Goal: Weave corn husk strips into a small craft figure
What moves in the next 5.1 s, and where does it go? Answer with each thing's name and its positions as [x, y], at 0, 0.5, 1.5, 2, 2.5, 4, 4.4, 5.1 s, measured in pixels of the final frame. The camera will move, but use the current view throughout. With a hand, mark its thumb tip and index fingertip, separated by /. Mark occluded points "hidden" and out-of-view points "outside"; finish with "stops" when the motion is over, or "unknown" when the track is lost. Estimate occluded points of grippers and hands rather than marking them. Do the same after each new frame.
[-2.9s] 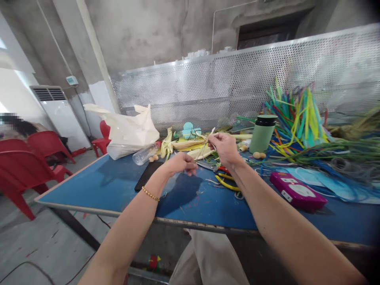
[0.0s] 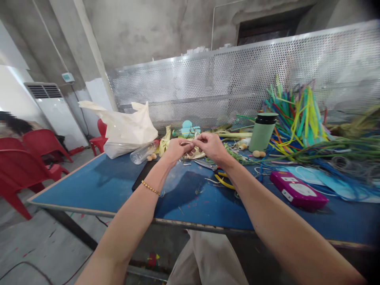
small woven husk figure: [192, 143] [194, 151] [202, 158] [199, 166] [199, 176] stops
green leafy sprig: [230, 150] [230, 150] [230, 150] [230, 150] [230, 150] hidden [216, 147] [205, 151]
left hand: [198, 146]/[196, 147] [198, 152]/[198, 154] [202, 158]/[203, 162] [172, 144]/[175, 148] [175, 152]/[178, 154] [177, 155]/[178, 153] [167, 146]/[172, 141] unknown
right hand: [192, 141]/[197, 146] [193, 148]/[201, 151] [199, 153]/[205, 156] [198, 156]/[204, 159] [196, 169]/[200, 172] [223, 154]/[222, 152] [221, 153]/[222, 152] [220, 145]/[222, 146]

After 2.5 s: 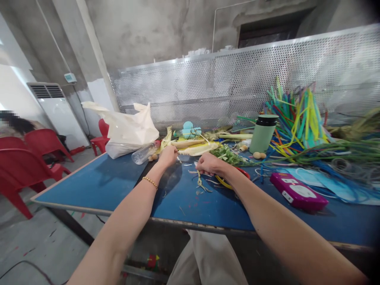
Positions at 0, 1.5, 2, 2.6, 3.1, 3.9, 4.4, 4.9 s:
long yellow-green husk strip: hidden hidden hidden hidden hidden hidden [237, 124] [225, 109]
green leafy sprig: [224, 153] hidden [216, 149] [205, 152] [198, 154] stops
left hand: [176, 153]/[178, 155] [177, 156]/[179, 154] [168, 147]/[172, 142] unknown
right hand: [196, 170]/[200, 173] [223, 155]/[222, 153] [221, 155]/[222, 154] [220, 146]/[222, 148] [226, 153]/[229, 150] [235, 154]/[235, 151] [250, 129]/[247, 130] [232, 122]/[228, 123]

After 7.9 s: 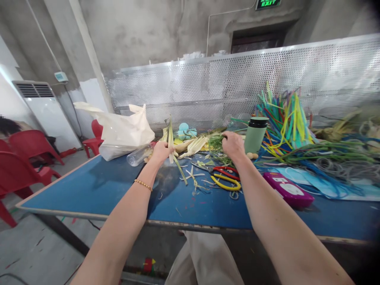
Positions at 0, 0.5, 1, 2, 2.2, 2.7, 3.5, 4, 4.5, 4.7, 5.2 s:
long yellow-green husk strip: [172, 150] [172, 150] [173, 151] [178, 164] [177, 164] [180, 167] [179, 166] [177, 165] [178, 165] [178, 165] [176, 162]
green leafy sprig: [216, 142] [221, 148] stops
left hand: [175, 150]/[171, 152] [174, 150]/[170, 152] [175, 151]/[172, 153] [191, 148]/[190, 148] [188, 153]/[190, 150] [183, 153]/[187, 146] [184, 152]/[189, 150] [183, 149]/[184, 153] [189, 151]/[188, 154] [187, 150]/[188, 153] [176, 148]/[177, 151]
right hand: [225, 142]/[220, 137] [210, 164]/[207, 165] [210, 157]/[206, 157] [190, 147]/[192, 153] [191, 146]/[195, 151] [189, 151]/[188, 148] [192, 147]/[193, 152] [198, 142]/[196, 146] [192, 147]/[192, 153] [193, 146]/[193, 151] [200, 137]/[202, 143]

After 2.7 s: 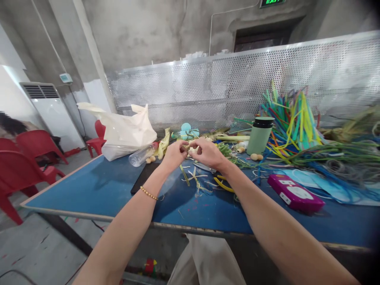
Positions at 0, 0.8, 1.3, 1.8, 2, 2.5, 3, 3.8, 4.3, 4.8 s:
left hand: [186, 153]/[190, 146] [187, 152]/[192, 151] [186, 150]/[187, 154] [192, 152]/[191, 155] [190, 151]/[191, 154] [179, 149]/[180, 152] [195, 143]/[196, 147] [191, 142]/[188, 146] [191, 144]/[186, 150] [192, 145]/[188, 151]
right hand: [192, 152]/[191, 149] [195, 148]/[197, 153] [201, 142]/[200, 147] [195, 148]/[195, 154] [197, 147]/[196, 152] [204, 138]/[205, 144] [194, 141]/[195, 148] [187, 144]/[192, 151] [193, 148]/[188, 147] [193, 148]/[191, 151]

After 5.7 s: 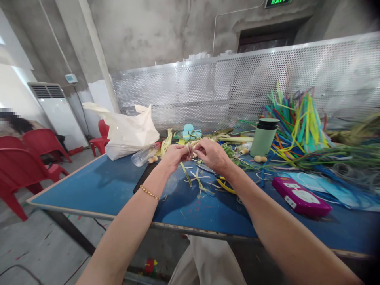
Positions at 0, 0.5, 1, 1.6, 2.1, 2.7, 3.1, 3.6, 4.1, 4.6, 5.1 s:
left hand: [195, 148]/[192, 153] [198, 152]/[196, 154] [198, 155]/[195, 159] [193, 153]/[190, 153] [193, 151]/[191, 152] [193, 152]/[192, 153] [192, 153]/[191, 153] [193, 151]/[190, 153] [194, 153]/[192, 154] [196, 153]/[194, 154] [194, 149]/[191, 152]

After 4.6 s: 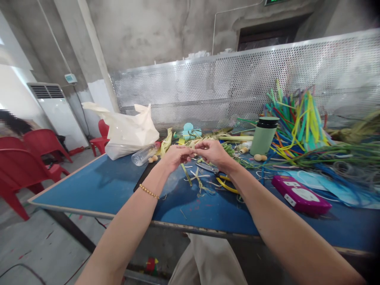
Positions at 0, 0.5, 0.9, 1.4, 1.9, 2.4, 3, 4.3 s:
right hand: [192, 151]/[196, 152] [196, 144]/[197, 146] [195, 147]/[194, 151] [197, 150]/[196, 151] [197, 146]/[198, 149] [194, 148]/[195, 150] [197, 147]/[195, 149] [210, 148]/[209, 152]

